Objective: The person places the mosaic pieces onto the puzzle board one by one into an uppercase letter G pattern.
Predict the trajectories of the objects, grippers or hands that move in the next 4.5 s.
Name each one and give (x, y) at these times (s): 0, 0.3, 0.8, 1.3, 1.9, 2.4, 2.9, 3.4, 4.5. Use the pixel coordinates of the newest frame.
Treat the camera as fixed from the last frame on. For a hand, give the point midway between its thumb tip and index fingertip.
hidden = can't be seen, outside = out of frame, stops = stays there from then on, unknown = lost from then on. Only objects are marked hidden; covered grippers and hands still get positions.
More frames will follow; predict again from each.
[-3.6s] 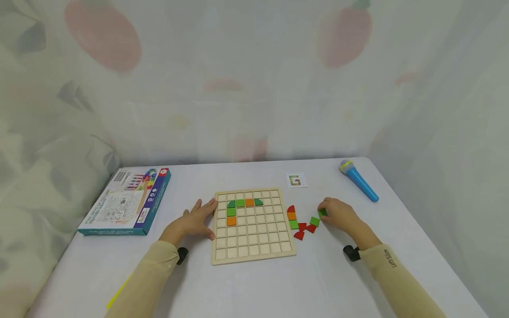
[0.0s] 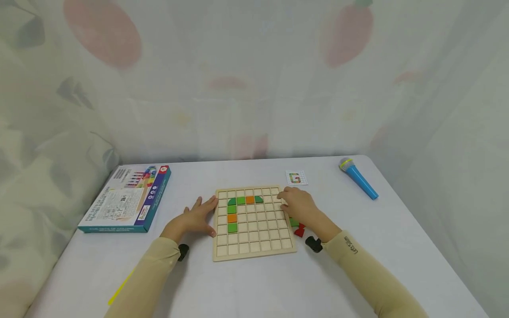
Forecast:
red quarter-circle tile: (291, 206) (291, 206) (291, 206) (294, 205) (294, 204) (268, 208) (232, 236) stops
right hand: (273, 206) (287, 206) (285, 209) (286, 209) (287, 208) (261, 213) (225, 239) (225, 243) (255, 223)

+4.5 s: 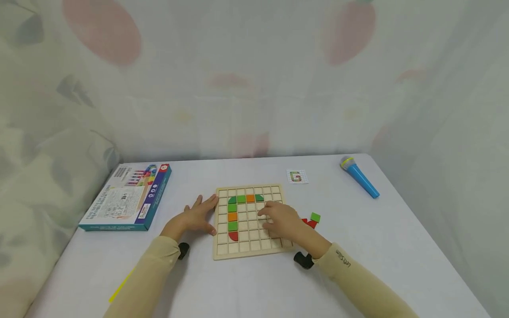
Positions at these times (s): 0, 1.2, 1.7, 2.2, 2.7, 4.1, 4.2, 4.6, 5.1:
light green square tile: (315, 217) (317, 217) (308, 210) (264, 218) (244, 234) stops
right hand: (255, 222) (309, 220) (300, 214) (258, 221) (239, 237) (262, 219) (269, 217) (286, 214) (287, 215)

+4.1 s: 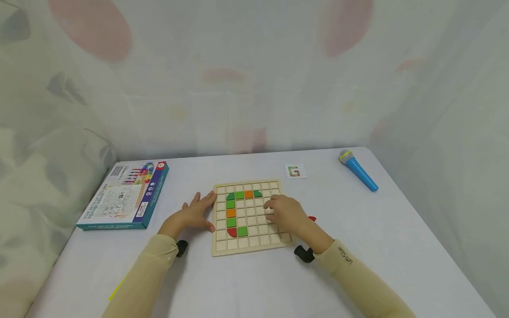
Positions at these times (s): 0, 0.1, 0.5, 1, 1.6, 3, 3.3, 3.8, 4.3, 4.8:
orange square tile: hidden hidden (291, 210) (290, 210) (291, 210) (252, 230) stops
right hand: (260, 215) (267, 213) (284, 210) (285, 210) (286, 210) (246, 232) (246, 231) (257, 224) (295, 212) (304, 222)

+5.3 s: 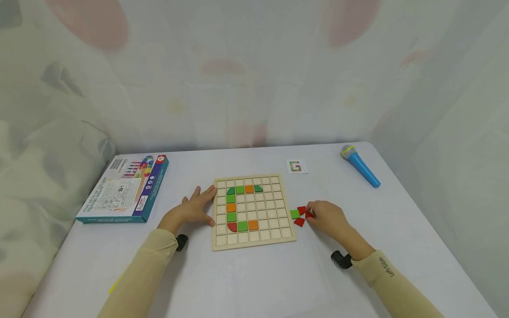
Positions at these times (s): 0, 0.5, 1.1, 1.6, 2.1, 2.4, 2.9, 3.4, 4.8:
red quarter-circle tile: (309, 215) (309, 213) (309, 214) (309, 213) (300, 207) (277, 211) (263, 221) stops
right hand: (302, 218) (301, 216) (303, 218) (301, 218) (293, 211) (271, 216) (256, 226) (254, 227) (286, 217)

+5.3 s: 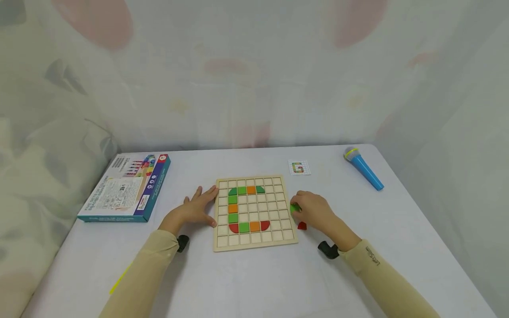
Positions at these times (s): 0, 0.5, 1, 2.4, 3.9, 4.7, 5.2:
light green square tile: (294, 208) (265, 213) stops
red quarter-circle tile: (302, 207) (302, 207) (302, 207) (303, 206) (282, 197) (263, 204) (262, 206)
right hand: (286, 212) (257, 216) (255, 217) (300, 206) (274, 202) (254, 206) (256, 204)

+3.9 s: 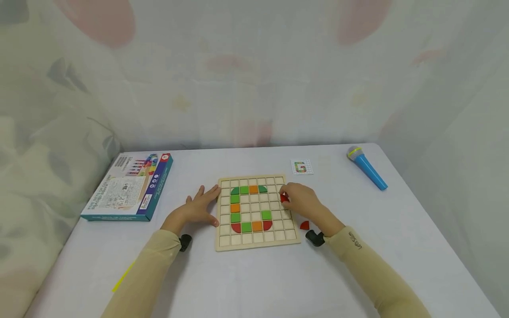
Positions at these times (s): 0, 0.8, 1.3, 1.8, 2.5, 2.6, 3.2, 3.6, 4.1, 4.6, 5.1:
red quarter-circle tile: (284, 197) (265, 204) (265, 206) (265, 206) (265, 206) (265, 206) (265, 206) hidden hidden hidden hidden
red quarter-circle tile: (305, 225) (305, 225) (305, 225) (305, 225) (306, 223) (307, 222) (288, 205) (259, 205) (254, 207) stops
right hand: (277, 201) (257, 206) (259, 203) (288, 213) (299, 226) (301, 225) (282, 209) (253, 208) (249, 211) stops

